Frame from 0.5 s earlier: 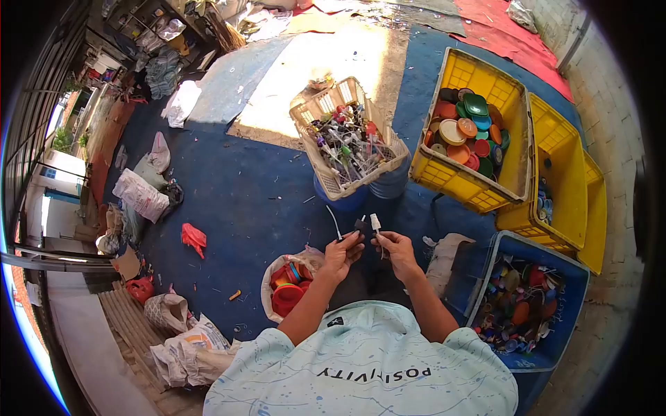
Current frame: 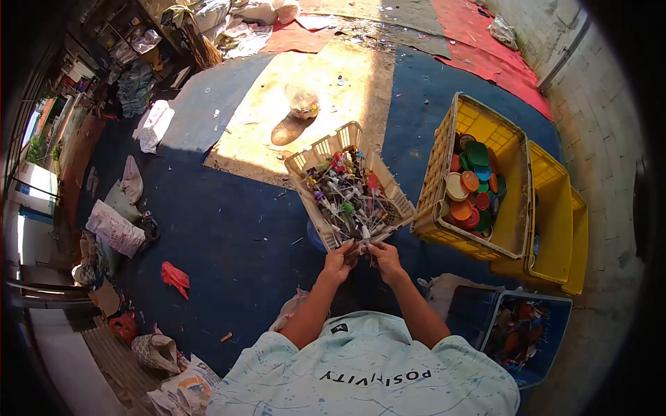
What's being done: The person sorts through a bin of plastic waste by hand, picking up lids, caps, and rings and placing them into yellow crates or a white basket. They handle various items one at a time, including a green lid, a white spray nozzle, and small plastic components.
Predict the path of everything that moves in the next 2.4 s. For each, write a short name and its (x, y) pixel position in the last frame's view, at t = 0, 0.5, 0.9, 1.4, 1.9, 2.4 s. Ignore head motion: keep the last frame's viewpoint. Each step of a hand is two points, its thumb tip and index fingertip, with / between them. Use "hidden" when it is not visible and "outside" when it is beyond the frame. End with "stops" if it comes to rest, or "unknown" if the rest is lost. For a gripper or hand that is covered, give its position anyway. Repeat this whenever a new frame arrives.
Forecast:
left hand: (351, 241)/(354, 243) (327, 178)/(330, 185) (365, 237)/(369, 241) (465, 309)/(465, 312) (494, 389)/(492, 388) (516, 372)/(515, 371)
right hand: (369, 246)/(366, 245) (352, 188)/(356, 189) (381, 257)/(384, 255) (433, 356)/(435, 350) outside/(446, 413) (505, 411)/(506, 409)

